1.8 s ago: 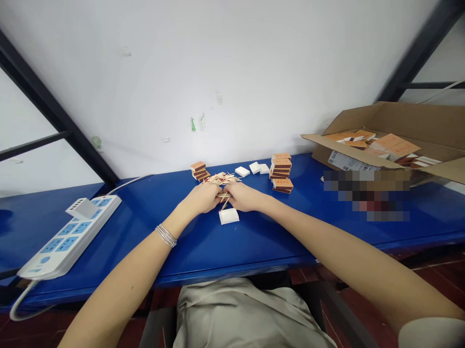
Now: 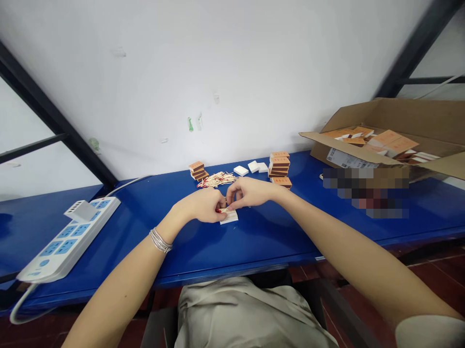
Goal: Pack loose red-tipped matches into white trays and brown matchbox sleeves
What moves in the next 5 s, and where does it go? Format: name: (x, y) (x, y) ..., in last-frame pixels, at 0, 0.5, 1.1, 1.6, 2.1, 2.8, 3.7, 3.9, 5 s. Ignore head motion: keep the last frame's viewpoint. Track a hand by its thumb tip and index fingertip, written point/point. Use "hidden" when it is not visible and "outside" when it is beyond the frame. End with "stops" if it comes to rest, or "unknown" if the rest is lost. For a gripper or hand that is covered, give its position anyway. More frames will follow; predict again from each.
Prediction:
bunch of red-tipped matches: (226, 210) (229, 211) (232, 210) (231, 209) (231, 210) (230, 210) (228, 221) stops
left hand: (225, 215)/(217, 216) (228, 216)/(220, 215) (233, 214)/(224, 213) (226, 217)/(225, 208) (221, 217)/(221, 215) (222, 210)/(219, 208) (220, 207)/(215, 199) (223, 211)/(217, 200) (222, 206)/(219, 201)
right hand: (230, 210)/(230, 207) (230, 206)/(230, 206) (232, 205)/(231, 205) (235, 213)/(234, 207) (239, 225)/(228, 206) (235, 224)/(225, 206) (234, 227)/(226, 213) (232, 205)/(231, 196) (234, 200)/(230, 201)

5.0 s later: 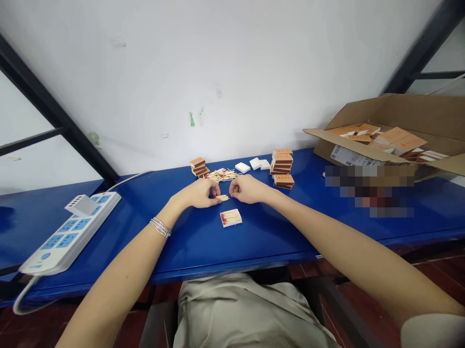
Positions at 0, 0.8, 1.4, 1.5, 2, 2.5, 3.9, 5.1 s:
bunch of red-tipped matches: (223, 197) (223, 197) (224, 197) (224, 196) (224, 194) (223, 193) (232, 213) (232, 218)
left hand: (222, 202)/(219, 197) (220, 201)/(218, 198) (222, 199)/(219, 200) (222, 198)/(219, 200) (220, 197)/(220, 197) (222, 197)/(220, 196) (234, 220)/(230, 217) (227, 219)/(229, 216)
right hand: (235, 196)/(231, 198) (224, 199)/(227, 200) (226, 198)/(228, 199) (226, 197)/(228, 199) (225, 196)/(227, 196) (228, 196)/(230, 198) (236, 219)/(241, 219) (243, 219)/(243, 215)

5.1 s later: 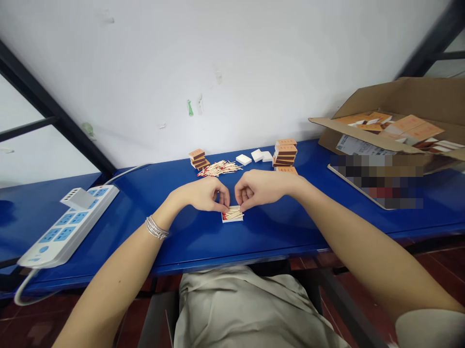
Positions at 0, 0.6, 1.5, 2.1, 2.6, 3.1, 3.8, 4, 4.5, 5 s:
white matchbox tray: (232, 215) (232, 214) (229, 215) (229, 215) (228, 205) (222, 191) (222, 187) (225, 187) (225, 193) (223, 182)
bunch of red-tipped matches: (232, 212) (231, 213) (229, 214) (229, 214) (228, 204) (222, 190) (222, 186) (224, 186) (225, 192) (223, 181)
red-tipped match: hidden (222, 191) (229, 208) hidden hidden hidden hidden hidden hidden hidden
left hand: (227, 212)/(229, 209) (218, 194)/(222, 191) (226, 212)/(224, 211) (224, 217)/(225, 208) (222, 216)/(226, 199) (219, 199)/(221, 185) (218, 195)/(220, 179) (219, 193)/(223, 179) (215, 194)/(228, 183) (212, 185)/(226, 170)
right hand: (243, 212)/(243, 209) (240, 211)/(240, 207) (239, 212)/(236, 208) (236, 208)/(234, 208) (236, 202)/(233, 202) (233, 186)/(233, 181) (236, 185)/(236, 182) (232, 193)/(232, 177) (225, 210)/(233, 195) (220, 193)/(227, 179)

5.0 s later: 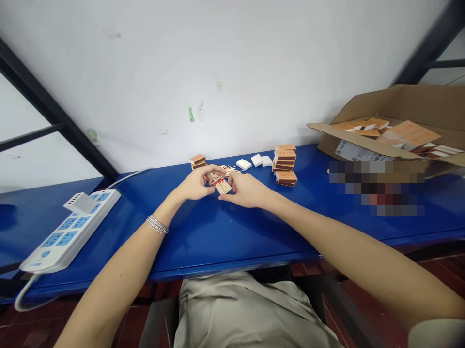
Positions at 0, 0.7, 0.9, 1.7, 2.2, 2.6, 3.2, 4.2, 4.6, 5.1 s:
white matchbox tray: (223, 187) (224, 184) (223, 185) (216, 192) (219, 194) (222, 194) (225, 191) (219, 195) (220, 195) (220, 191)
bunch of red-tipped matches: (223, 186) (224, 183) (223, 184) (216, 191) (219, 193) (222, 193) (225, 190) (219, 194) (219, 194) (220, 190)
brown matchbox sleeve: (198, 159) (196, 157) (198, 158) (200, 157) (202, 194) (202, 195) (198, 193) (204, 197) (204, 196) (208, 192)
left hand: (213, 189)/(227, 175) (201, 162)/(195, 156) (201, 161)/(197, 157) (201, 160)/(198, 155) (197, 199)/(202, 188) (188, 194)/(200, 181) (202, 200)/(205, 183) (209, 203)/(210, 188) (209, 202)/(210, 186) (212, 201)/(208, 181)
right hand: (220, 198)/(227, 184) (222, 192)/(232, 186) (223, 192)/(232, 185) (221, 200)/(225, 191) (225, 203)/(228, 195) (228, 201)/(231, 194) (232, 198)/(230, 192) (227, 202)/(224, 193) (225, 201)/(224, 192) (221, 198)/(221, 190)

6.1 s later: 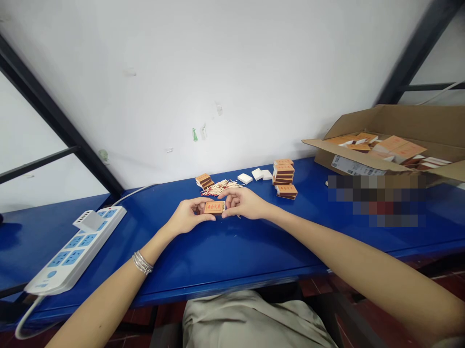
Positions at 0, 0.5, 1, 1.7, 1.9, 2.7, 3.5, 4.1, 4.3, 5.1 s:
brown matchbox sleeve: (214, 207) (214, 216) (215, 220) (271, 174) (288, 178) hidden (287, 185) stops
red-tipped match: hidden hidden hidden hidden hidden hidden (237, 188) (234, 213) stops
left hand: (216, 219)/(214, 203) (214, 229)/(220, 211) (214, 231)/(219, 216) (215, 216)/(213, 197) (214, 215)/(212, 198) (214, 214)/(213, 201) (213, 213)/(212, 202) (213, 213)/(213, 203) (214, 214)/(214, 204) (222, 211)/(222, 208)
right hand: (222, 219)/(219, 200) (223, 232)/(218, 210) (221, 233)/(218, 213) (280, 182)/(276, 172) (299, 185)/(297, 175) (250, 180)/(249, 177) (243, 189)/(241, 190) (236, 199)/(236, 200) (236, 192)/(234, 193) (236, 196)/(237, 198)

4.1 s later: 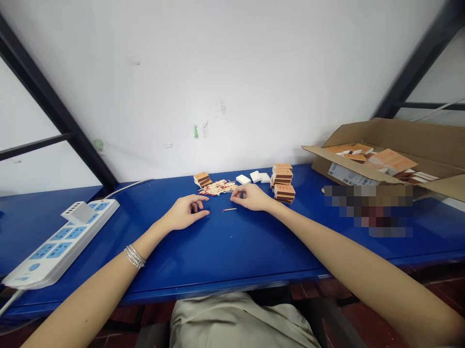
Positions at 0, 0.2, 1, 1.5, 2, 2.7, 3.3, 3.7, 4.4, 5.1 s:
red-tipped match: hidden hidden (232, 196) (234, 198) (229, 211) stops
red-tipped match: hidden hidden hidden hidden hidden (230, 188) (233, 186) (229, 211) stops
left hand: (209, 212)/(210, 202) (210, 213)/(211, 204) (219, 211)/(218, 208) stops
right hand: (233, 200)/(233, 201) (233, 193)/(232, 193) (234, 197)/(234, 198) (233, 195)/(231, 194) (236, 208)/(233, 208) (235, 190)/(233, 189) (237, 188)/(234, 189) (236, 205)/(234, 206) (239, 192)/(236, 193) (239, 192)/(238, 193)

